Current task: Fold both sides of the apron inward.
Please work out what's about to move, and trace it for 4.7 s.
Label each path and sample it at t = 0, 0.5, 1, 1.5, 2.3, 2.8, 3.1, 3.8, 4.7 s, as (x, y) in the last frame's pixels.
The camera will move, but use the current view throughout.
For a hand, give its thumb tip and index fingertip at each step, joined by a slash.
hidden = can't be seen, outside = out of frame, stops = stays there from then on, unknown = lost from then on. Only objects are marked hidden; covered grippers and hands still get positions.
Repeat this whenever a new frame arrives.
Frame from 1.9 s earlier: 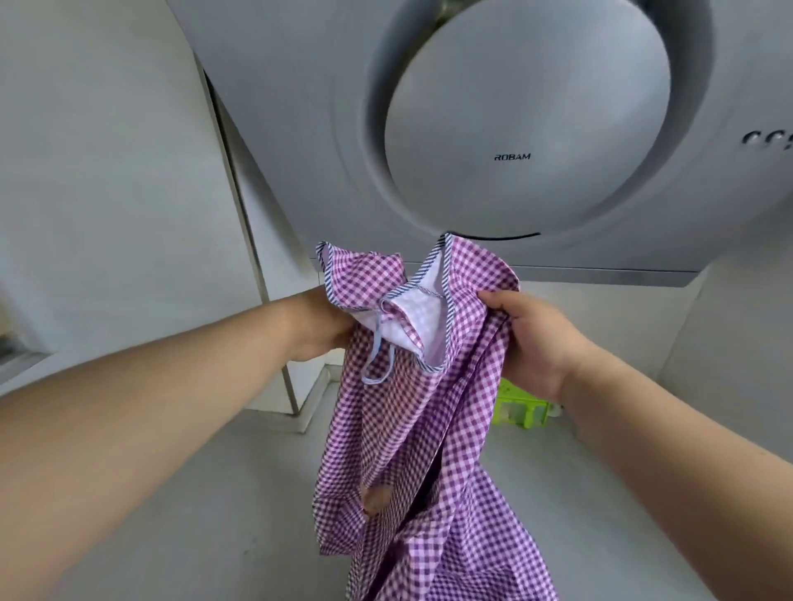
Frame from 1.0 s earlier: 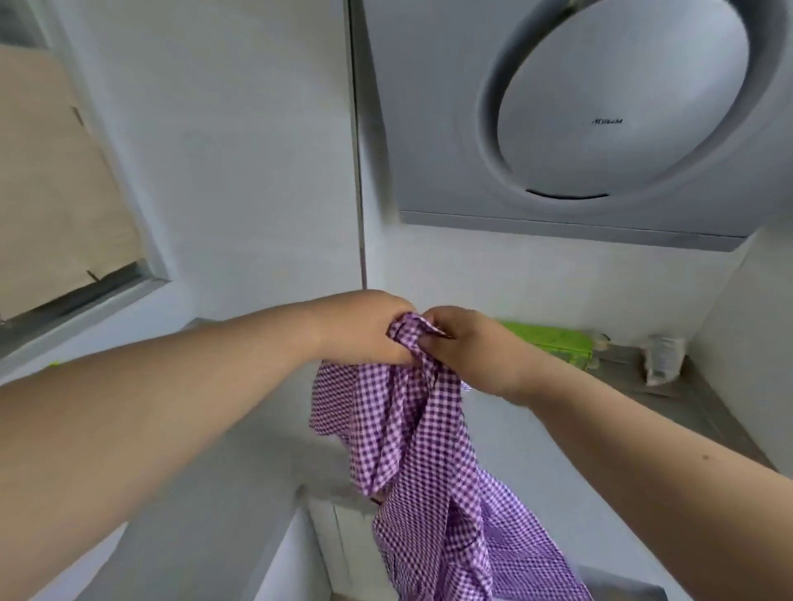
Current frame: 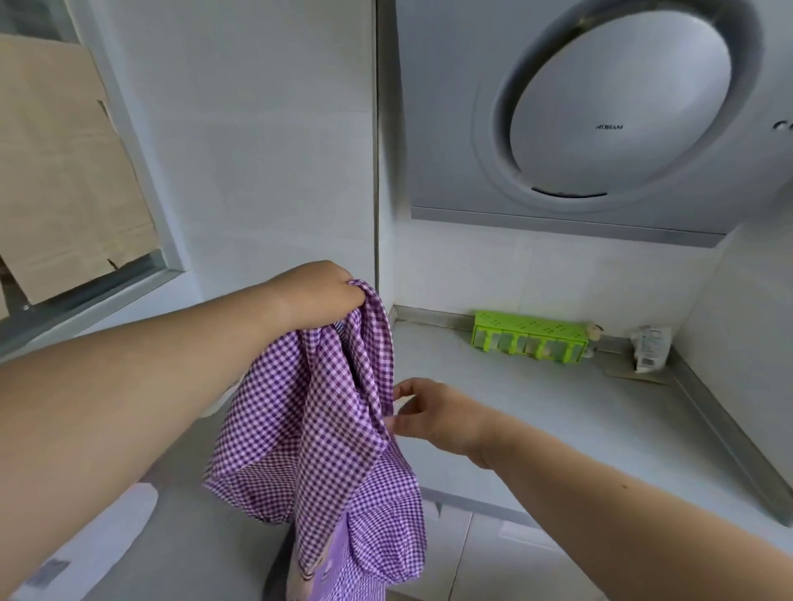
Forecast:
purple gingham apron: (335, 446) (343, 439) (338, 445) (353, 442) (410, 436) (516, 407) (542, 431) (531, 435) (496, 423)
left hand: (354, 291)/(340, 313) (356, 298)/(340, 319) (360, 305)/(346, 324) (376, 310)/(362, 329) (420, 327)/(406, 343) (513, 322)/(495, 327) (494, 337)/(501, 336) (486, 367)/(483, 363) (363, 349)/(346, 352)
right hand: (380, 418)/(384, 403) (414, 442)/(412, 443) (384, 445)/(395, 432) (423, 467)/(420, 456) (545, 396)/(542, 419) (654, 333)/(678, 341) (588, 390)/(588, 384) (482, 411)/(495, 383) (485, 412)/(499, 377)

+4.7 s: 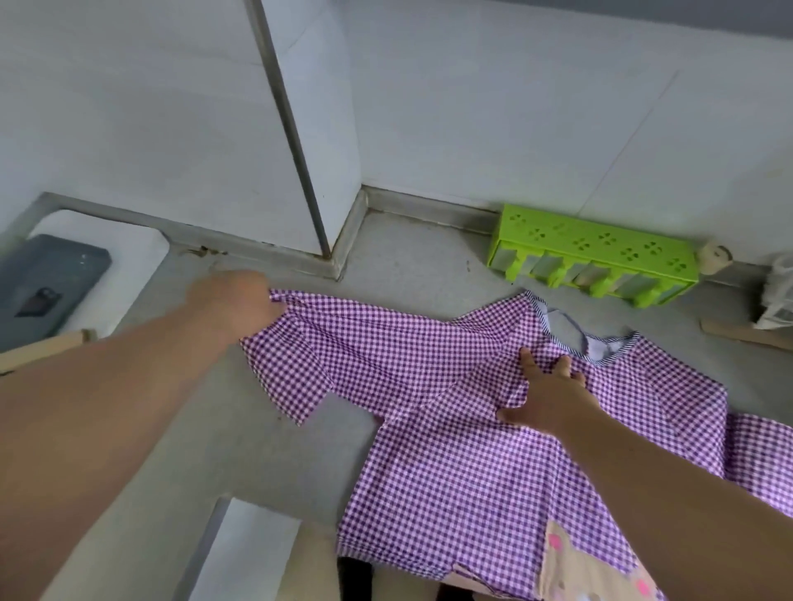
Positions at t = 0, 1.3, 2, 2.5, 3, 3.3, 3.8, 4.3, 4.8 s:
purple gingham apron: (508, 452) (518, 458) (506, 452) (486, 454) (476, 454) (488, 454) (471, 444) (485, 448) (474, 438)
left hand: (287, 302)/(260, 303) (356, 348)/(358, 334) (298, 362)/(285, 339) (222, 395)/(229, 381) (216, 345)/(195, 330) (364, 434)/(380, 385) (354, 420)/(330, 350) (419, 426)/(429, 352) (415, 430)/(422, 349)
right hand: (492, 412)/(525, 343) (482, 407)/(478, 350) (482, 408)/(479, 349) (477, 400)/(480, 343) (474, 397)/(478, 340) (474, 404)/(475, 342) (480, 409)/(499, 349) (526, 388)/(536, 355) (474, 299)/(471, 281)

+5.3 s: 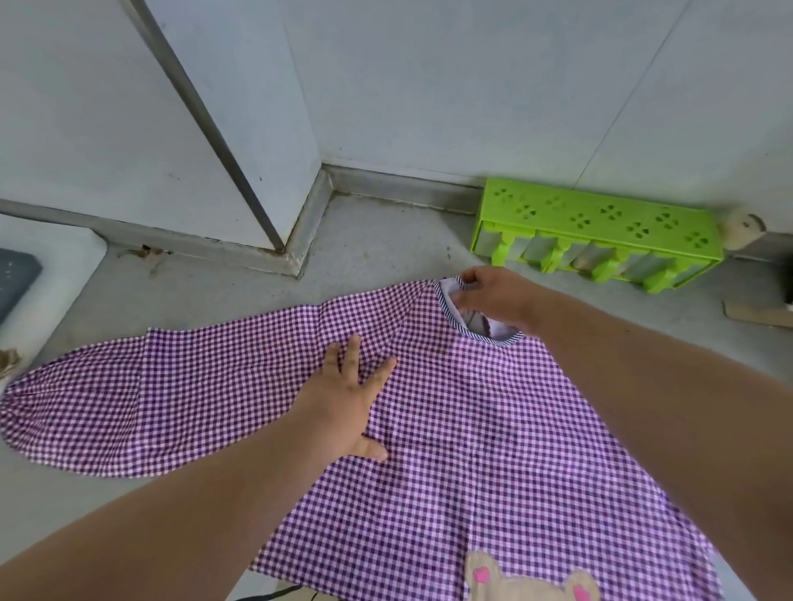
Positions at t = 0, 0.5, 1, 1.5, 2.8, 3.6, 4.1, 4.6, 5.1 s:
purple gingham apron: (458, 452) (459, 455) (460, 468) (463, 470) (485, 439) (420, 448) (421, 452) (451, 448) (475, 462)
left hand: (388, 451)/(391, 351) (387, 453)/(389, 349) (396, 429)/(401, 333) (408, 426)/(414, 337) (297, 415)/(296, 358) (127, 428)/(66, 424) (121, 369)/(135, 374) (405, 368)/(409, 314) (369, 427)/(379, 360)
right hand: (448, 296)/(457, 292) (459, 280)/(468, 288) (498, 315)/(494, 308) (497, 423)/(541, 348) (378, 463)/(385, 366) (368, 471)/(373, 364) (368, 472)/(372, 364) (448, 380)/(456, 369) (555, 342)/(501, 352)

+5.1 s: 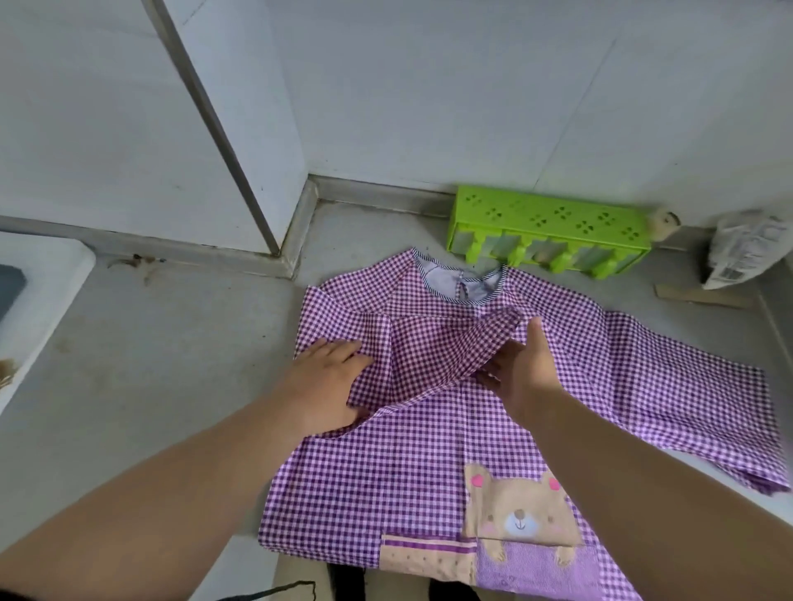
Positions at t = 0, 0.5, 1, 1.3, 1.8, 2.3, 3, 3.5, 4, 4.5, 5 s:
purple gingham apron: (465, 427) (465, 423) (470, 421) (468, 421) (481, 422) (494, 423) (475, 432) stops
left hand: (371, 406)/(375, 348) (383, 447)/(392, 363) (361, 408)/(388, 356) (343, 396)/(383, 349) (450, 404)/(474, 368) (465, 403)/(478, 364) (424, 393)/(412, 382) (397, 329)/(363, 307) (408, 347)/(370, 342) (383, 350)/(378, 357) (383, 351)/(341, 331)
right hand: (525, 321)/(480, 334) (558, 318)/(558, 319) (581, 357)/(604, 341) (504, 393)/(515, 350) (679, 429)/(684, 435) (728, 419)/(729, 421) (505, 380)/(498, 383) (494, 423)/(487, 361) stops

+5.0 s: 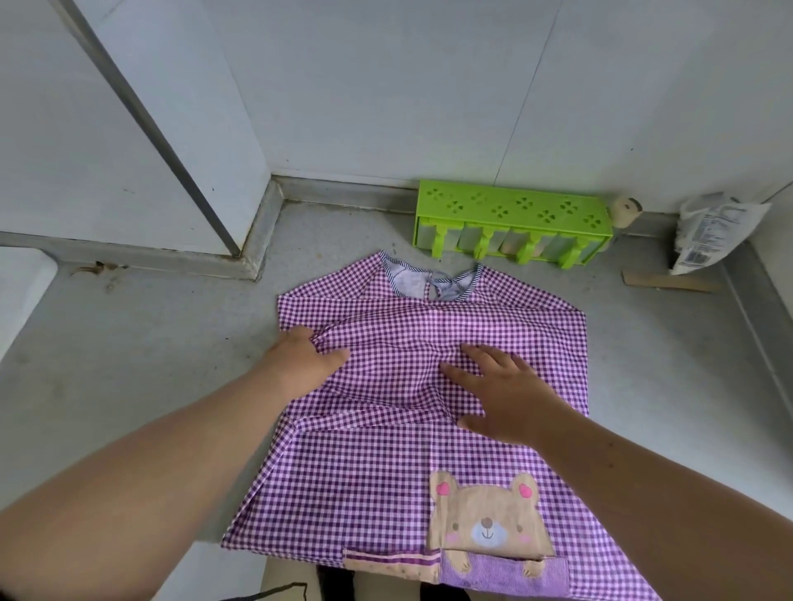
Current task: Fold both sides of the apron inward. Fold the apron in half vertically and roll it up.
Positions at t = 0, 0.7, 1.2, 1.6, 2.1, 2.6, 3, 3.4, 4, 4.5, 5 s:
purple gingham apron: (434, 424) (424, 432) (435, 410) (447, 404) (444, 413) (434, 438) (423, 442) (425, 445) (425, 484) (411, 522) (394, 546)
left hand: (345, 349)/(306, 330) (309, 371)/(255, 355) (329, 329)/(308, 299) (336, 409)/(276, 389) (326, 445)/(275, 418) (260, 514)/(262, 505) (273, 501)/(254, 477) (267, 532)/(275, 532) (273, 539)/(276, 522) (263, 559)/(278, 525) (255, 471)/(263, 510)
right hand: (455, 414)/(444, 353) (460, 407)/(459, 348) (462, 394)/(465, 335) (466, 377)/(470, 319) (407, 531)/(397, 441) (398, 524)/(399, 436) (571, 588)/(620, 580) (582, 584)/(597, 598) (581, 578)/(586, 573) outside (607, 576)/(587, 596)

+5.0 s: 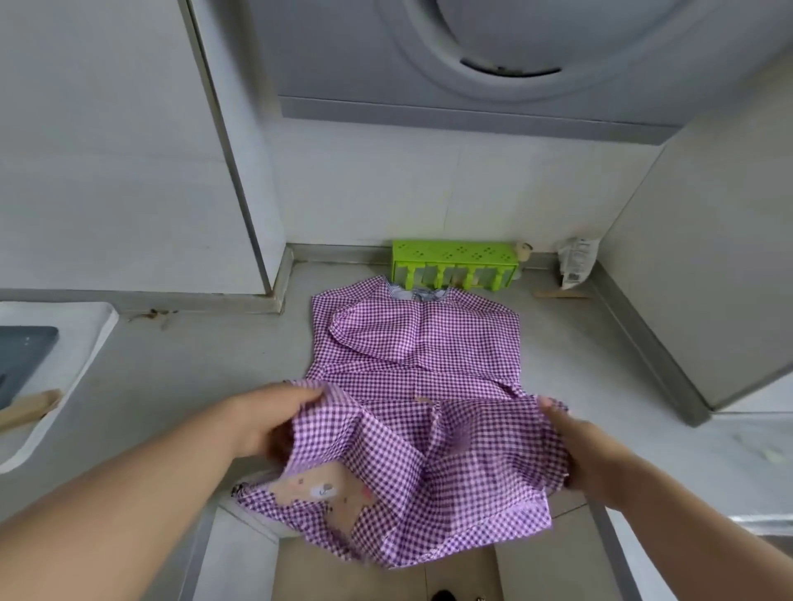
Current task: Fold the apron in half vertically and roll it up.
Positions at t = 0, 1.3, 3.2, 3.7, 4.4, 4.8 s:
purple gingham apron: (415, 421) (415, 409) (424, 377) (422, 378) (420, 368) (417, 377)
left hand: (326, 387)/(329, 419) (350, 393)/(362, 397) (321, 362)/(308, 363) (331, 303)/(328, 329) (321, 286)/(316, 292) (337, 327)/(309, 321)
right hand: (533, 410)/(527, 431) (518, 432)/(492, 408) (549, 374)/(536, 383) (553, 353)/(536, 335) (515, 323)/(516, 309) (502, 346)/(510, 315)

